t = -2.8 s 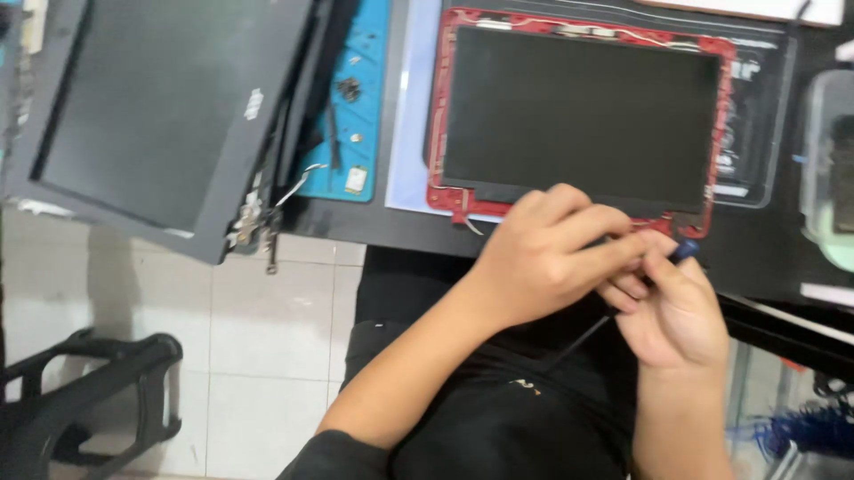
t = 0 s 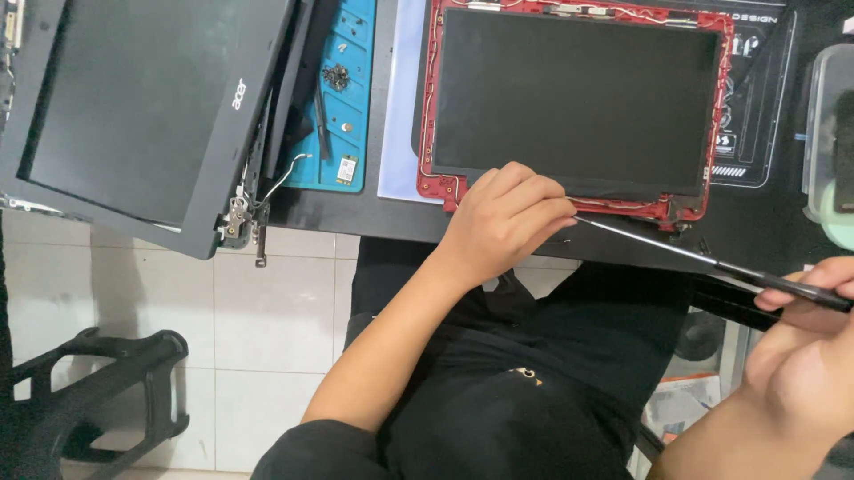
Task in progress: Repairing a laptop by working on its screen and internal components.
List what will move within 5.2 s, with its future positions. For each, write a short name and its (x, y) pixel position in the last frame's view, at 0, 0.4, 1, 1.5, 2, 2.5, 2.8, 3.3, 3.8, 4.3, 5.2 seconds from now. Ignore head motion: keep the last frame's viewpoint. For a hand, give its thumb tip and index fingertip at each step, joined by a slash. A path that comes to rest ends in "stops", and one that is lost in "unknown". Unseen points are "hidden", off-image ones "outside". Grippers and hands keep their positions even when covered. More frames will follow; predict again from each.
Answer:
long screwdriver with black handle and blue cap: hidden hidden (714, 275) (741, 263) (837, 228) (850, 202) (840, 191) (838, 184) (846, 187) (853, 172) outside
left hand: (571, 220)/(565, 210) (572, 220)/(566, 211) (571, 232)/(562, 223) (586, 256)/(584, 196) (579, 231)/(583, 188) (577, 230)/(581, 184) unknown

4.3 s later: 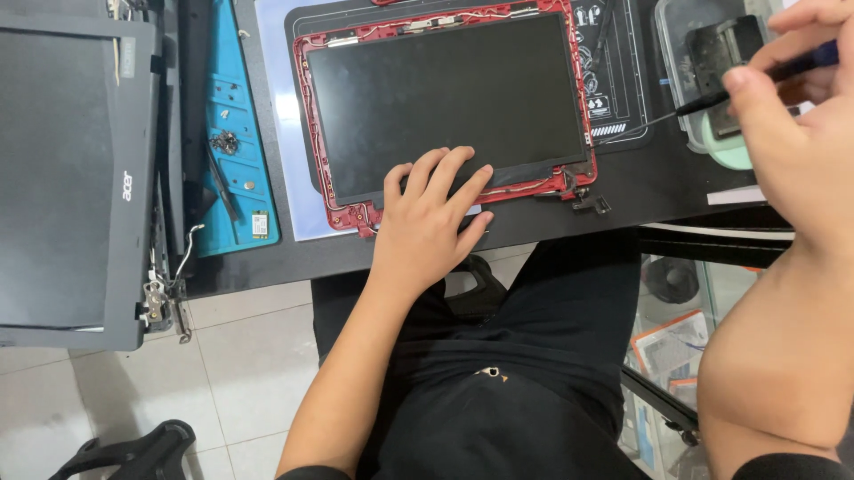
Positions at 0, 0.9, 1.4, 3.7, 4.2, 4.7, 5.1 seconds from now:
long screwdriver with black handle and blue cap: (707, 101) (688, 88) (692, 90) hidden hidden (628, 116) (627, 117)
left hand: (487, 217)/(484, 172) (696, 102)/(693, 74) (713, 120)/(717, 68) (222, 241)/(207, 223) (237, 241)/(225, 236) (230, 218)/(225, 227) (222, 222)/(219, 228)
right hand: (746, 89)/(782, 50) (719, 80)/(751, 74) (732, 100)/(765, 76) unknown

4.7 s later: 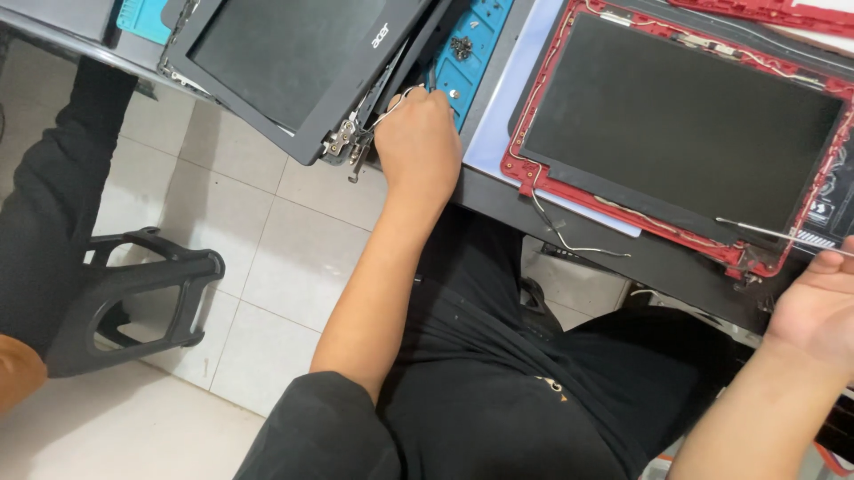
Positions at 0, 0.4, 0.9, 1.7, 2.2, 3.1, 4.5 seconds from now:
long screwdriver with black handle and blue cap: (807, 241) (808, 241) (810, 241) (818, 259) (849, 309) (653, 138) (654, 135)
clump of small screws on a magnet: (462, 48) (462, 48) (462, 48) (535, 96) (585, 129) (593, 144) (601, 144)
left hand: (448, 112)/(439, 117) (444, 111)/(438, 114) (454, 97)/(453, 96) (476, 53)/(482, 41) (580, 140)/(586, 106) (587, 144)/(598, 112) (591, 142)/(597, 116)
right hand: outside outside outside outside outside (613, 132)/(624, 119) (617, 137)/(623, 128)

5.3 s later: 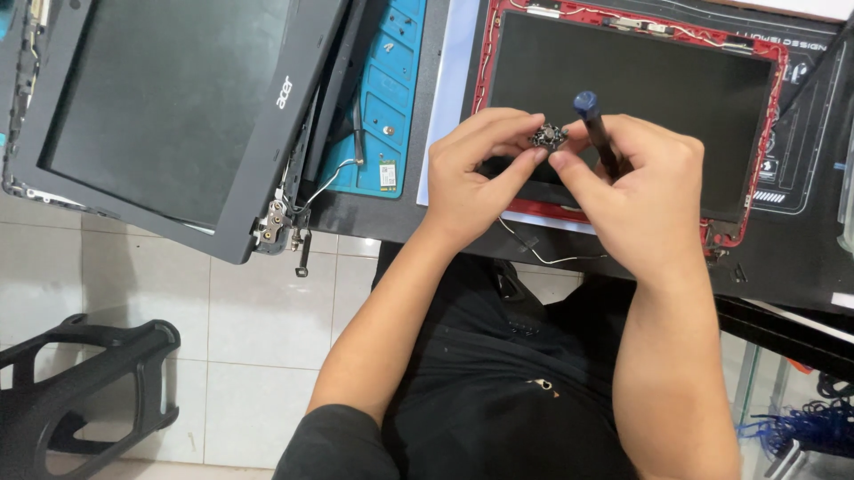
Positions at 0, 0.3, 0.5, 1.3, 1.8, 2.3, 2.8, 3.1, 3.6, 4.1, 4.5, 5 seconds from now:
long screwdriver with black handle and blue cap: (602, 141) (597, 139) (592, 143) (594, 149) (584, 146) (585, 148) (582, 134) (598, 143) (597, 135) (599, 131) (604, 149) (586, 140)
left hand: (536, 150)/(539, 117) (532, 147)/(539, 116) (536, 147)/(543, 113) (552, 153)/(552, 123) (543, 150)/(545, 132) (549, 154)/(551, 133) stops

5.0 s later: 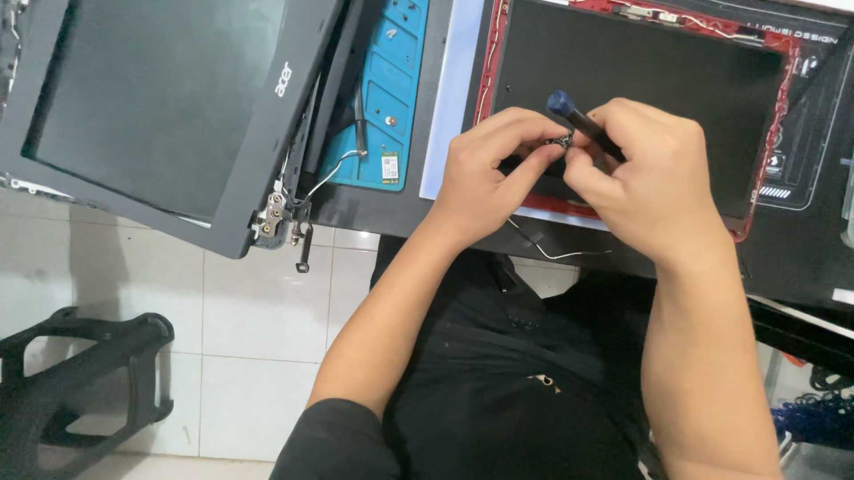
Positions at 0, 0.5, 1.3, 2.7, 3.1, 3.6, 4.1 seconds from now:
long screwdriver with black handle and blue cap: (595, 133) (627, 130) (809, 321) (785, 342) (755, 348) (745, 339) (836, 415)
clump of small screws on a magnet: (562, 140) (565, 139) (512, 87) (368, 74) stops
left hand: (556, 150)/(560, 130) (553, 147)/(557, 128) (506, 98)/(503, 81) (491, 171)/(493, 135) (716, 356)/(748, 340) (694, 347)/(702, 335) (651, 340)/(644, 328)
right hand: (575, 149)/(588, 142) (592, 141)/(596, 141) (759, 308)/(787, 322) (732, 303)/(752, 310) (703, 327)/(730, 315) (709, 323)/(698, 309) outside

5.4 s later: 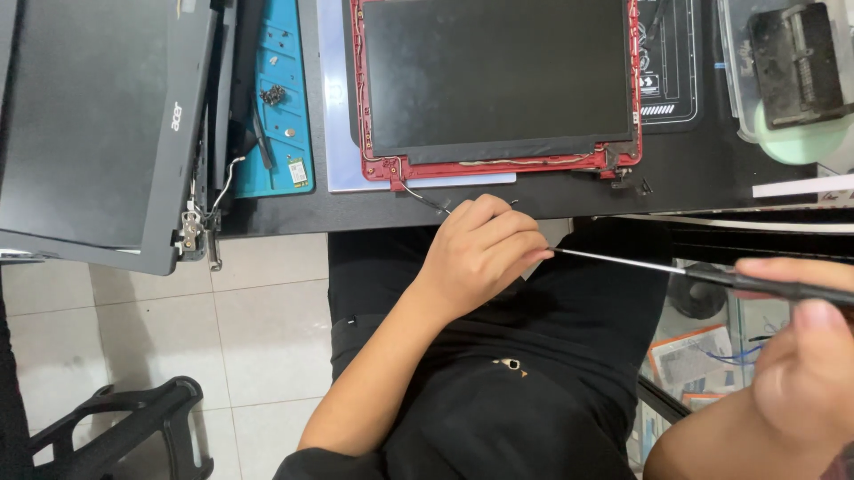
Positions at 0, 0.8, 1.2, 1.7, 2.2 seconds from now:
long screwdriver with black handle and blue cap: (721, 276) (711, 270) (744, 266) (760, 206) (774, 154)
left hand: (549, 255)/(539, 244) (555, 263)/(550, 251) (587, 257)/(581, 240) (629, 198)/(632, 140) (630, 204)/(620, 152)
right hand: (813, 312)/(764, 287) (826, 299)/(785, 302) outside/(799, 294) unknown

